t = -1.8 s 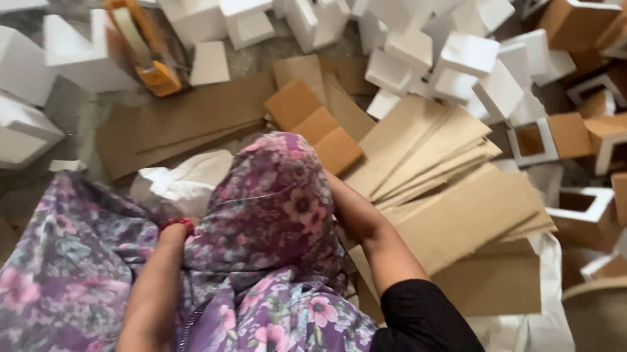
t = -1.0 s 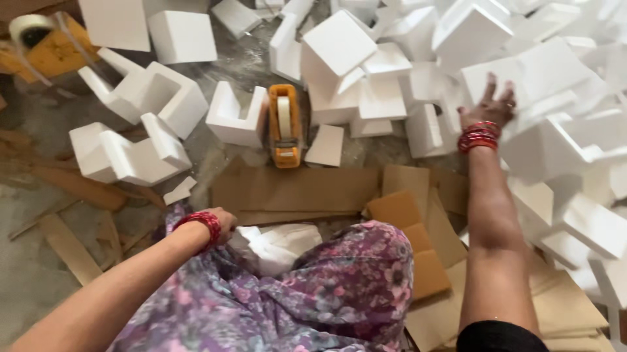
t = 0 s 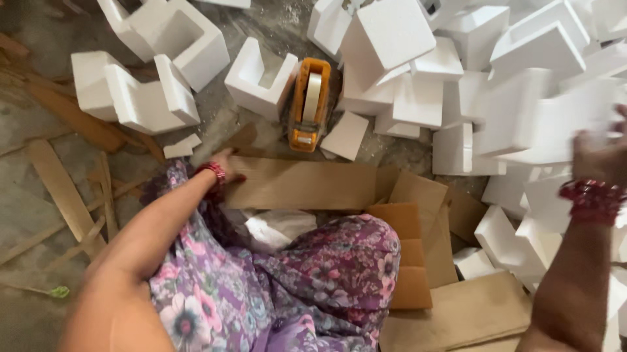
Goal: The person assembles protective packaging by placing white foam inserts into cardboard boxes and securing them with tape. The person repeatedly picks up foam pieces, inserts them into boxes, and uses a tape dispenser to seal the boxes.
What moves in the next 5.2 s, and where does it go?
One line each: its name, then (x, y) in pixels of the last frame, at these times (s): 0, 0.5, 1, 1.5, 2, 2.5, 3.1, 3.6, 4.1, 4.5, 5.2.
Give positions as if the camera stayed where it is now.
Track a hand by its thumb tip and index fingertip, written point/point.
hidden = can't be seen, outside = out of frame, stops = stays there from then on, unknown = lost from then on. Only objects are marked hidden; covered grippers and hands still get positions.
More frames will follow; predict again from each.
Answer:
white U-shaped foam insert: (549, 119) (333, 181) (304, 180) (275, 174) (277, 172) (280, 175) (270, 172) (271, 180) (299, 187) (307, 188) (312, 181)
long tan cardboard strip: (299, 184) (279, 181) (267, 179) (320, 184) (324, 174) (331, 185) (311, 179) (248, 201) hidden hidden (308, 215)
orange-brown creased cardboard piece: (406, 255) (406, 255) (406, 255) (406, 255) (406, 255) (406, 255) (406, 255) (406, 255) (406, 255) (406, 255) (427, 241)
left hand: (245, 184)/(239, 152) (225, 174)/(205, 145) (228, 167)/(224, 149) (255, 160)/(250, 143) (271, 168)/(263, 142) (281, 166)/(267, 148) (275, 162)/(264, 142) (252, 186)/(244, 164) (260, 209)/(293, 161) (261, 211)/(289, 167) (270, 208)/(283, 161)
right hand: (577, 141)/(610, 117) (350, 178)/(375, 153) (280, 185)/(301, 157) (245, 186)/(259, 158) (291, 183)/(289, 178) (350, 185)/(354, 182) (302, 166)/(314, 161) (303, 185)/(306, 155) (295, 165)/(288, 149) (410, 250)/(446, 226) (404, 262)/(448, 240)

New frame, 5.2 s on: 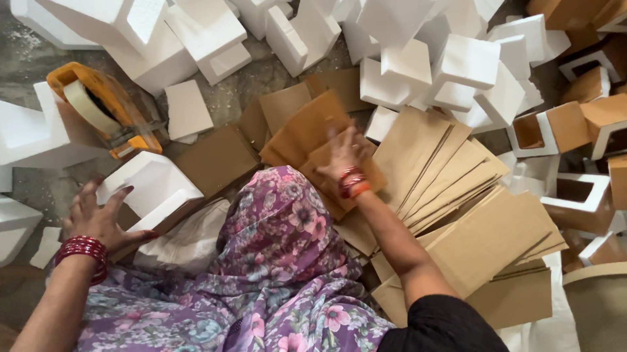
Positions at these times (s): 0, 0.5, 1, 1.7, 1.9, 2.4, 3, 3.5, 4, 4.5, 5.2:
white U-shaped foam insert: (149, 190) (149, 197) (131, 213) (181, 211) (168, 194) (171, 192) (155, 198) (152, 201) (158, 202) (156, 201) (162, 200)
long tan cardboard strip: (162, 225) hidden hidden (199, 237) (199, 239) (199, 239) (185, 244) (177, 250) (183, 251) (180, 254) (186, 251)
orange-brown creased cardboard piece: (313, 142) (176, 154) (155, 174) (156, 184) (162, 199) (161, 197) (146, 201) (146, 204) (153, 203) (149, 204) (157, 202)
left hand: (154, 237)/(127, 188) (164, 241)/(136, 192) (157, 234)/(133, 188) (124, 196)/(111, 183) (116, 194)/(112, 196) (129, 187)/(114, 187) (115, 197)/(124, 170) (126, 194)/(125, 170) (130, 194)/(135, 170) stops
right hand: (317, 172)/(331, 126) (159, 181)/(179, 107) (171, 177)/(169, 164) (182, 183)/(180, 176) (183, 174)/(185, 175) (180, 177)/(187, 172) (169, 169)/(159, 147) (150, 178)/(137, 162) (134, 125)/(154, 131) (171, 176)/(175, 180) (170, 173)/(179, 160)

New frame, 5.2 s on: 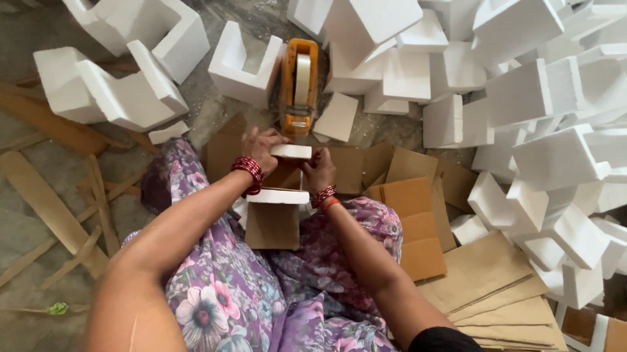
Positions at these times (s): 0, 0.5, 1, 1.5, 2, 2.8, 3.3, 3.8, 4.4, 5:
white U-shaped foam insert: (284, 175) (276, 183) (280, 190) (280, 191) (281, 192) (284, 183) (308, 186) (314, 184) (304, 188) (304, 185)
long tan cardboard strip: (272, 226) (265, 235) (268, 240) (266, 241) (268, 243) (271, 237) (285, 235) (295, 232) (285, 236) (286, 234)
orange-brown creased cardboard piece: (283, 175) (278, 182) (282, 189) (282, 190) (283, 192) (281, 183) (306, 185) (311, 183) (294, 181) (291, 185)
left hand: (272, 154)/(288, 143) (265, 162)/(282, 150) (272, 168)/(289, 157) (270, 169)/(290, 159) (270, 170)/(286, 159) (258, 164)/(267, 147) (294, 164)/(299, 148) (300, 162)/(303, 146) (285, 166)/(298, 152) (290, 170)/(299, 150)
right hand: (301, 159)/(314, 154) (314, 140)/(312, 139) (300, 132)/(297, 135) (292, 142)/(296, 142) (307, 150)/(307, 140) (313, 176)/(316, 159) (308, 110)/(312, 114) (311, 108)/(310, 115) (296, 186)/(295, 189) (296, 176)/(296, 167)

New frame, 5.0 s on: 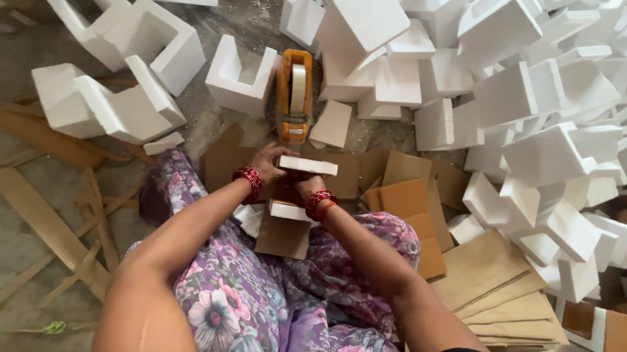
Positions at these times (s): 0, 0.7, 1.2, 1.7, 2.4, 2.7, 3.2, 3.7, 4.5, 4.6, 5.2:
white U-shaped foam insert: (300, 188) (301, 196) (300, 196) (296, 201) (301, 201) (302, 203) (294, 195) (280, 190) (283, 190) (283, 192) (283, 187)
long tan cardboard strip: (283, 237) (283, 241) (280, 243) (279, 247) (281, 245) (283, 247) (263, 206) hidden hidden hidden hidden
orange-brown creased cardboard piece: (287, 189) (298, 194) (297, 195) (295, 200) (293, 199) (291, 199) (295, 194) (277, 191) (282, 189) stops
left hand: (285, 173)/(294, 153) (280, 163)/(286, 156) (283, 171)/(288, 163) (270, 171)/(293, 155) (284, 171)/(288, 164) (259, 184)/(249, 182) (265, 173)/(256, 172) (268, 179)/(272, 162) (273, 164)/(292, 154) (270, 169)/(291, 157) (273, 167)/(288, 152)
right hand: (291, 180)/(291, 171) (293, 138)/(290, 145) (295, 140)/(296, 145) (307, 174)/(310, 170) (296, 175)/(293, 162) (294, 178)/(296, 168) (310, 175)/(315, 163) (324, 175)/(324, 158) (309, 119)/(312, 120) (302, 117)/(306, 120) (310, 166)/(309, 169)

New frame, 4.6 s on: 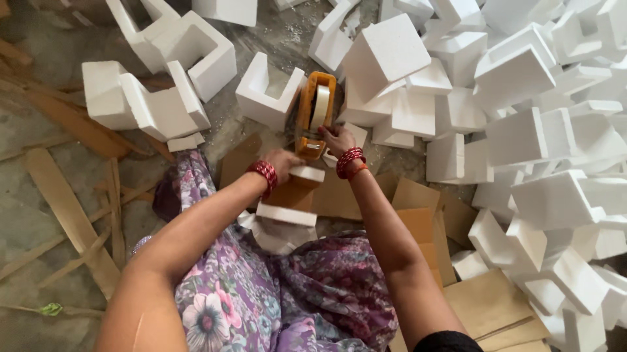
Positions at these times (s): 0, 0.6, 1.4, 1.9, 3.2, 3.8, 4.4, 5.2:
white U-shaped foam insert: (293, 196) (293, 191) (292, 193) (285, 197) (287, 208) stops
orange-brown creased cardboard piece: (292, 195) (293, 191) (296, 192) (289, 196) (291, 207) (287, 205) stops
left hand: (283, 171)/(304, 163) (286, 170)/(302, 158) (287, 171)/(302, 164) (279, 177)/(295, 167) (286, 186)/(304, 180) (278, 183)/(294, 173) stops
right hand: (320, 126)/(323, 130) (322, 174)/(320, 177) (311, 184)/(321, 182) (318, 150)/(313, 157) (309, 161)/(306, 156) (319, 165)/(318, 157) (314, 199)/(310, 202) (301, 219)/(300, 217)

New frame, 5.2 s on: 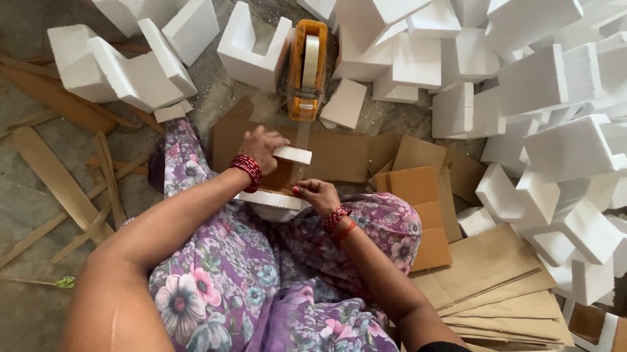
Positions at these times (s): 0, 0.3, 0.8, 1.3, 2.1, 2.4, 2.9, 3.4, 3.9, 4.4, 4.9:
right hand: (299, 189)/(298, 187) (294, 187)/(296, 186) (305, 187)/(306, 184) (303, 182)/(301, 178) (312, 155)/(312, 154) (308, 176)/(306, 174) (305, 180)/(301, 178) (300, 184)/(300, 177) (301, 179)/(313, 178) (307, 164)/(314, 158) (300, 158)/(311, 147)

